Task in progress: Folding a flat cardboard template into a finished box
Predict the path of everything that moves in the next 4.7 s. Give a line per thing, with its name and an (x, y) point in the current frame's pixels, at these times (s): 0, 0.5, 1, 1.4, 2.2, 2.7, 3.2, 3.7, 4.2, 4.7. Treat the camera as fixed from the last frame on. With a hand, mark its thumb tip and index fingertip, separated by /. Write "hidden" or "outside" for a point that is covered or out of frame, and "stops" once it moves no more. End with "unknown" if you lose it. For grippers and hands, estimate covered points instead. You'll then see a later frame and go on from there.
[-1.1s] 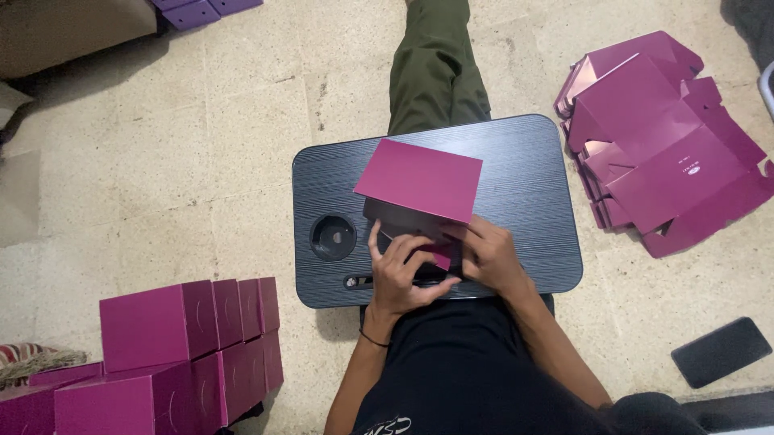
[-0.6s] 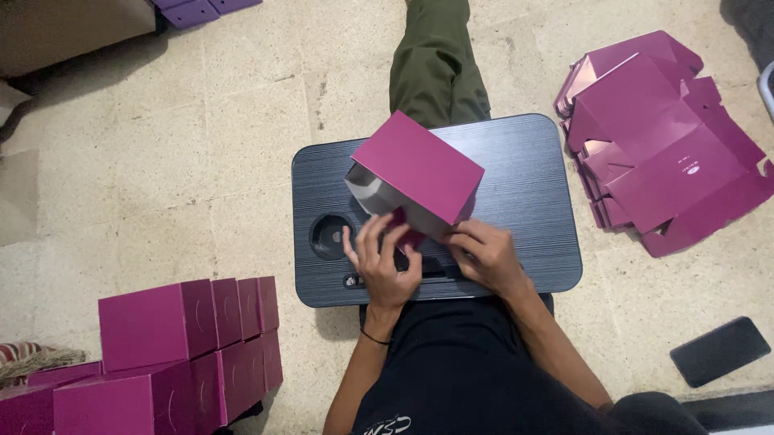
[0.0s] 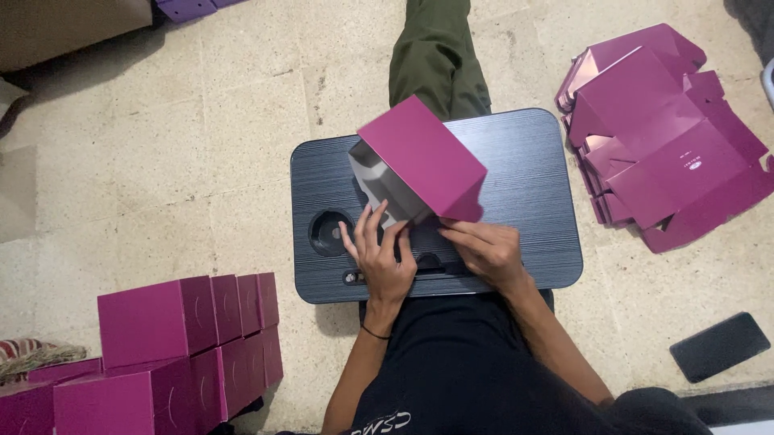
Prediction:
magenta cardboard box: (417, 167) (411, 179) (413, 184) (407, 189) (440, 170) (418, 189) (417, 192) (412, 195) (411, 188) (409, 187)
left hand: (404, 227)/(406, 226) (418, 247)/(408, 235) (434, 241)/(415, 240) (428, 244)/(422, 247) (421, 240)/(427, 233) (398, 243)/(404, 242) (392, 253)/(394, 255) (424, 237)/(419, 239) (422, 240)/(417, 240) (430, 243)/(424, 244)
right hand: (450, 232)/(442, 236) (468, 216)/(473, 218) (454, 219)/(462, 198) (455, 222)/(453, 207) (480, 207)/(499, 204) (467, 216)/(478, 197) (461, 216)/(477, 200) (455, 221)/(469, 202) (460, 220)/(467, 200) (455, 227)/(462, 203)

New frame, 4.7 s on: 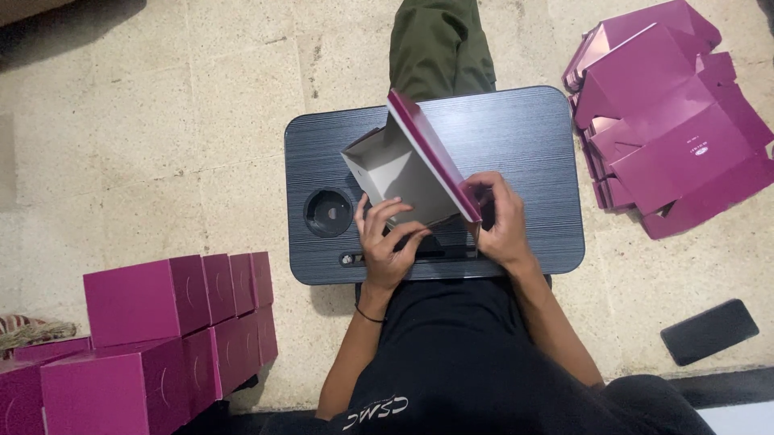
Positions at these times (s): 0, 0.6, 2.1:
magenta cardboard box: (411, 167) (411, 179) (470, 179)
left hand: (432, 227)/(426, 227) (370, 209)/(341, 183) (399, 211)/(384, 185)
right hand: (458, 210)/(467, 185) (463, 203)/(465, 184) (557, 151)/(558, 138)

